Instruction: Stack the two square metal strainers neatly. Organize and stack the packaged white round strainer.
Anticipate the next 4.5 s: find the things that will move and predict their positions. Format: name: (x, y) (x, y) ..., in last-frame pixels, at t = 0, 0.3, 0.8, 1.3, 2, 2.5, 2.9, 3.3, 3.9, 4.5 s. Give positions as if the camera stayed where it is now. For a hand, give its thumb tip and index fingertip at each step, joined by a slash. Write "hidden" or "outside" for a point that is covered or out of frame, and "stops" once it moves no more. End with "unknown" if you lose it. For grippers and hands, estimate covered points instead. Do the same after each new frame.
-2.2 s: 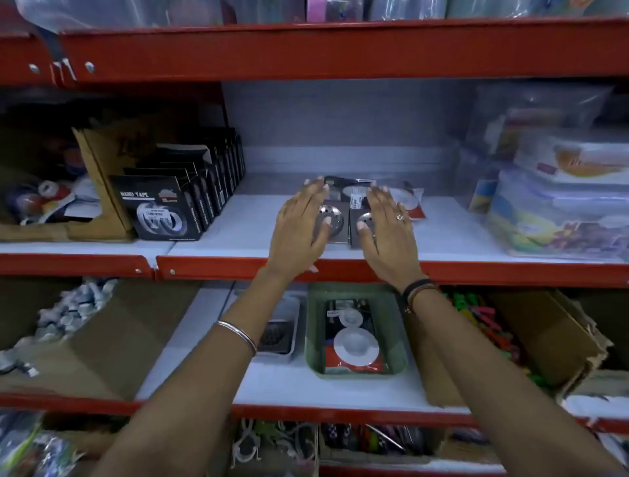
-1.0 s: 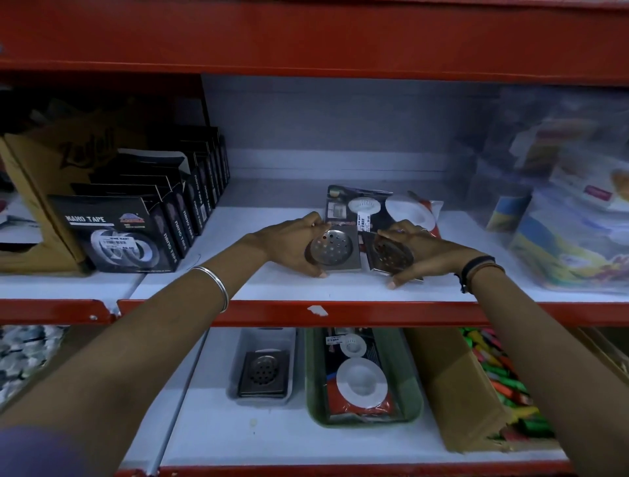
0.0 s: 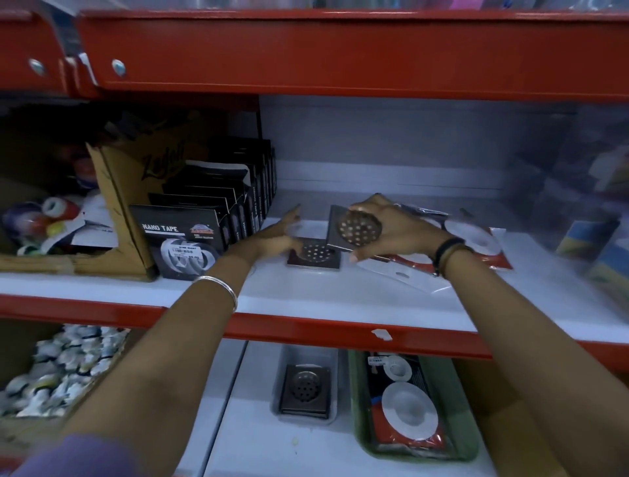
square metal strainer: (356, 228) (311, 245) (309, 248) (321, 250) stops
packaged white round strainer: (457, 236) (457, 236) (457, 236) (457, 236) (443, 219) (442, 223) (410, 256) (388, 260) (411, 236) (447, 259)
left hand: (302, 247)/(298, 209) (307, 238)/(293, 235) (297, 249)/(291, 229) (313, 221)/(301, 215) (416, 223)/(411, 221) (385, 180)/(396, 177) (402, 204)/(393, 184) (395, 212)/(392, 196) (401, 222)/(381, 225) (433, 250)/(404, 244)
right hand: (349, 261)/(346, 210) (306, 269)/(315, 246) (303, 274)/(308, 237) (346, 212)/(362, 211) (469, 227)/(467, 234) (521, 189)/(499, 203) (447, 220)/(438, 234) (418, 247)/(423, 249) (441, 222)/(447, 239) (470, 247)/(465, 255)

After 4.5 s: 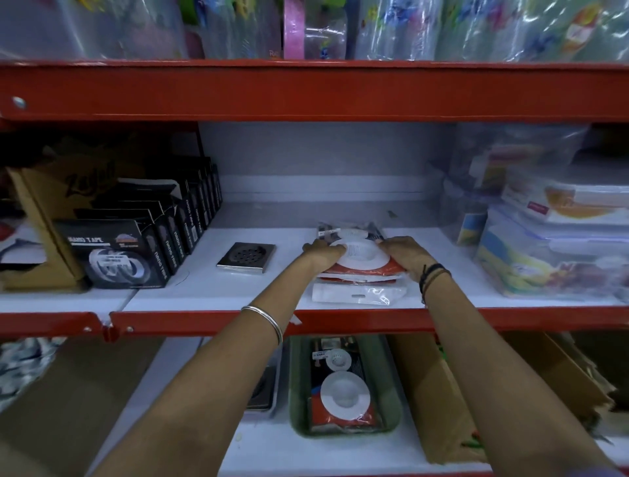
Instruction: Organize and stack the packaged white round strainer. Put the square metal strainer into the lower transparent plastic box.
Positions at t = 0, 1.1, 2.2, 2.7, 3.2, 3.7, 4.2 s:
square metal strainer: (224, 264) (224, 264) (224, 264) (224, 264) (224, 264) (250, 257) (237, 255)
square metal strainer: (247, 256) (242, 257) (229, 385) (244, 382) (203, 392) stops
left hand: (343, 245)/(325, 243) (206, 282)/(196, 248) (203, 283)/(189, 247) (201, 283)/(188, 247) (201, 289)/(190, 252) stops
right hand: (375, 241)/(376, 249) (235, 269)/(255, 232) (233, 413)/(243, 385) (244, 388)/(249, 368) (191, 429)/(199, 386) (245, 276)/(260, 236) (226, 268)/(239, 258)

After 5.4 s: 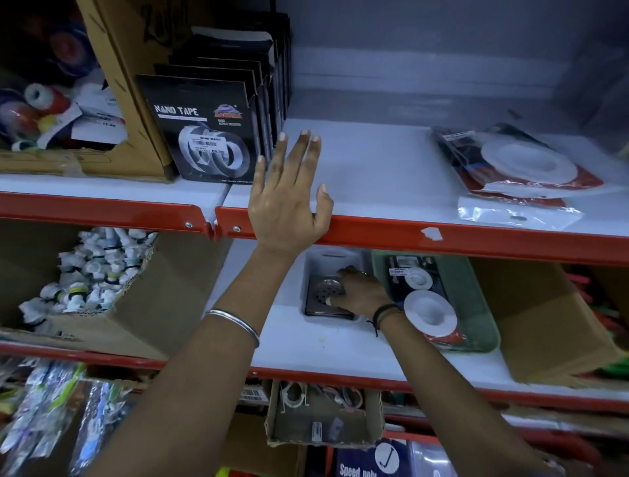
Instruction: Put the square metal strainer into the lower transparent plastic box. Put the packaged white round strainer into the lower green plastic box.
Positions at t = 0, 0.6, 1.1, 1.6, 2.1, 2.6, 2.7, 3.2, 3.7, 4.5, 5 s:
packaged white round strainer: (521, 160) (521, 160) (538, 136) (550, 142) (571, 158) (583, 342) (555, 381) (463, 347) (457, 315) (493, 326) hidden
packaged white round strainer: (516, 207) (516, 207) (516, 207) (516, 207) (516, 207) (516, 207) (516, 207) (516, 207) (516, 207) (545, 151) (526, 297)
left hand: (320, 186)/(311, 137) (460, 162)/(424, 151) (513, 143)/(476, 153) (524, 157)/(515, 151) (560, 151)/(529, 159) (566, 373)/(518, 375) (562, 439)/(492, 406) (448, 371)/(419, 359) (453, 333)/(434, 321) (517, 166)/(477, 143) (510, 387)/(486, 336)
right hand: (326, 300)/(338, 280) (571, 191)/(569, 186) (579, 123)/(579, 121) (601, 136)/(588, 153) (600, 164)/(600, 176) (620, 388)/outside (603, 433)/(589, 419) (498, 377)/(500, 368) (483, 320)/(487, 314) (603, 147)/(605, 150) (620, 364)/outside

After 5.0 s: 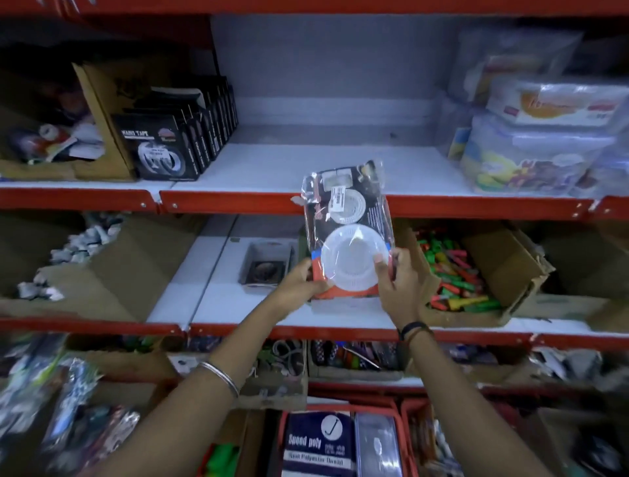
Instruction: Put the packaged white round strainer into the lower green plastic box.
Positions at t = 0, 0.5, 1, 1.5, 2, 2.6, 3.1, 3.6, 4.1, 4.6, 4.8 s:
packaged white round strainer: (348, 234) (343, 301) (337, 270) (345, 273) (345, 273) (345, 273) (345, 273) (338, 274) (336, 264) (338, 272) (338, 272)
left hand: (332, 284)/(327, 261) (330, 341)/(321, 326) (327, 285)/(321, 277) (272, 281)/(265, 270) (254, 289)/(261, 259) (256, 289)/(264, 261) (263, 273)/(259, 240) (333, 278)/(320, 278) (311, 265)/(300, 260) (271, 291)/(269, 279) (272, 287)/(272, 275)
right hand: (378, 256)/(384, 262) (365, 314)/(374, 316) (353, 269)/(370, 263) (302, 261)/(318, 252) (271, 287)/(273, 259) (269, 290)/(273, 260) (264, 265)/(278, 244) (345, 277)/(350, 285) (340, 266)/(358, 266) (332, 306)/(328, 294) (346, 290)/(349, 291)

